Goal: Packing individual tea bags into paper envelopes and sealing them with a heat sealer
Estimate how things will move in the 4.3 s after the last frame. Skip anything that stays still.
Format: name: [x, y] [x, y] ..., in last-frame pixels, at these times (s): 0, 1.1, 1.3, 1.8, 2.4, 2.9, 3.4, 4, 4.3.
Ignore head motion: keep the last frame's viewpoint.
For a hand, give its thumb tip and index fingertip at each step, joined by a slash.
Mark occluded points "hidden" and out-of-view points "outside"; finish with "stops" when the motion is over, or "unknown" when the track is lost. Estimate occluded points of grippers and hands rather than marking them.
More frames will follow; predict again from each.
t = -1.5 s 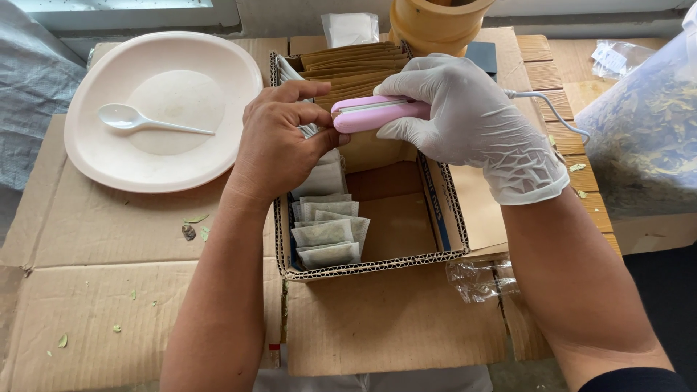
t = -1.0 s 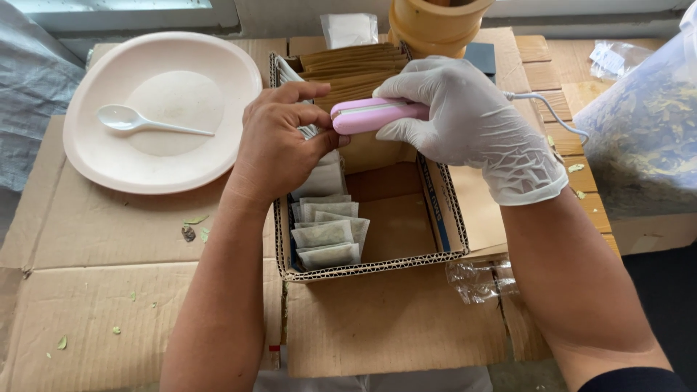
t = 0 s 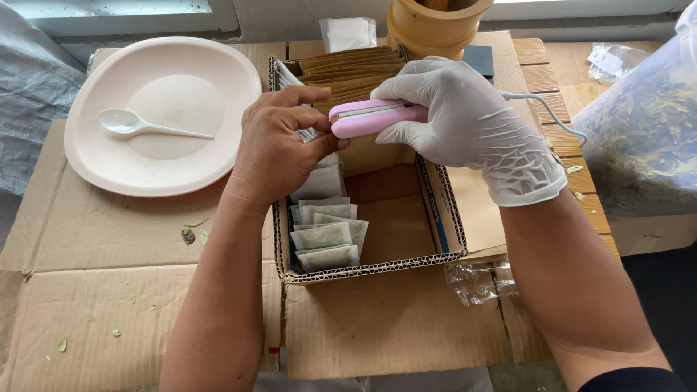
right hand: [376, 142]/[373, 107] [377, 142]/[379, 116] [379, 141]/[381, 118] [379, 143]/[385, 125] stops

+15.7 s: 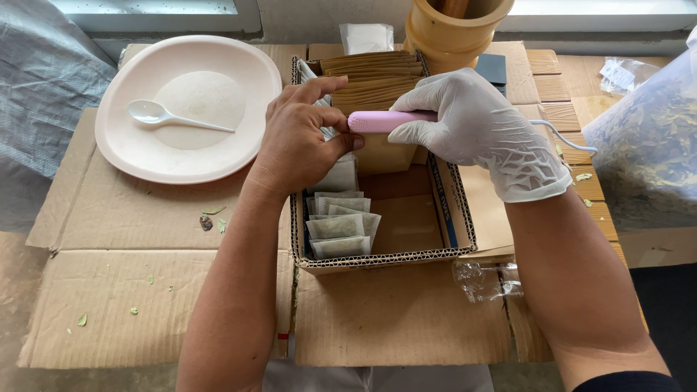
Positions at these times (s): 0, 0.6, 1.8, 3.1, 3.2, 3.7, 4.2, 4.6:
pink heat sealer: [400, 121] [400, 121] [400, 121] [403, 120] [404, 120] [449, 86] [511, 113] [495, 124]
brown paper envelope: [383, 150] [383, 150] [384, 150] [385, 149] [386, 150] [386, 143] [388, 141] [389, 133]
left hand: [364, 141]/[360, 135] [363, 141]/[361, 134] [364, 142]/[360, 137] [365, 137]/[358, 136] [363, 138]/[360, 136] [366, 141]/[357, 142] [368, 140]/[359, 128] [377, 144]/[372, 103]
right hand: [390, 140]/[389, 124] [389, 141]/[390, 123] [389, 141]/[390, 124] [392, 134]/[386, 112] [393, 134]/[388, 111] [432, 120]/[437, 93] [497, 146]/[520, 134] [489, 158]/[516, 141]

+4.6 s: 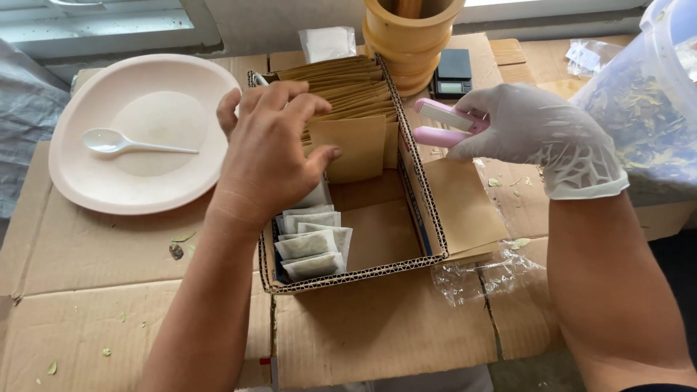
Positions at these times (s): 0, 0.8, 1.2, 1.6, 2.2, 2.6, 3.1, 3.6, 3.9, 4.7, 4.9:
pink heat sealer: [457, 125] [496, 123] [475, 123] [467, 147] [504, 140] stops
brown paper envelope: [350, 149] [350, 149] [350, 149] [350, 149] [350, 149] [350, 149] [343, 132] [333, 128] [336, 137] [337, 129] [334, 138]
left hand: [340, 157]/[330, 116] [466, 138]/[445, 120] [457, 139]/[436, 108] [478, 145]/[444, 116] [353, 130]/[350, 87] [344, 134]/[347, 99] [329, 112]/[327, 98] [325, 120]/[317, 95] [326, 118]/[321, 111] [314, 118]/[302, 109] [319, 123]/[308, 119]
right hand: [455, 160]/[481, 141] [466, 145]/[473, 115] [451, 135]/[453, 118] [448, 140]/[440, 105] [411, 136]/[406, 86] [367, 155]/[377, 115] [371, 134]/[370, 103] [350, 109]/[337, 101] [343, 114]/[330, 108] [360, 104]/[342, 94] [348, 115]/[330, 110]

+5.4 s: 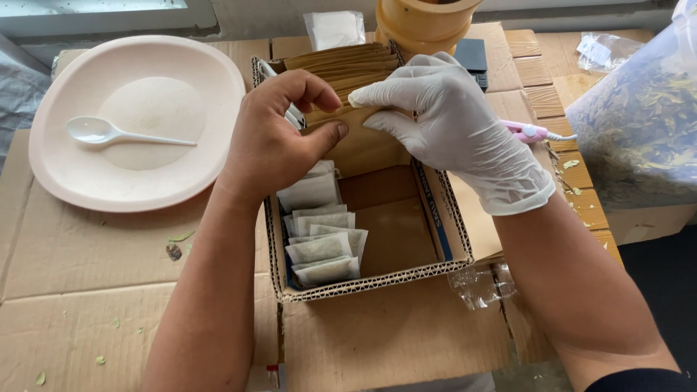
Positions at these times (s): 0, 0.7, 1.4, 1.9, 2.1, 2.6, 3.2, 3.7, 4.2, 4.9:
brown paper envelope: [357, 135] [363, 142] [367, 143] [363, 144] [365, 143] [367, 146] [368, 152] [370, 148] [368, 147] [367, 157]
left hand: [339, 127]/[332, 112] [341, 136]/[334, 120] [345, 129]/[336, 130] [333, 126]/[327, 125] [335, 132]/[327, 126] [338, 139]/[329, 126] [340, 146]/[328, 142] [341, 138]/[335, 132] [331, 139]/[327, 135] [328, 142]/[329, 146]
right hand: [364, 117]/[353, 101] [381, 126]/[375, 117] [381, 125]/[378, 116] [389, 129]/[375, 109] [389, 125]/[375, 110] [388, 127]/[376, 114] [400, 132]/[379, 125] [389, 127]/[370, 126] [371, 108]/[359, 100] [381, 143]/[364, 128]

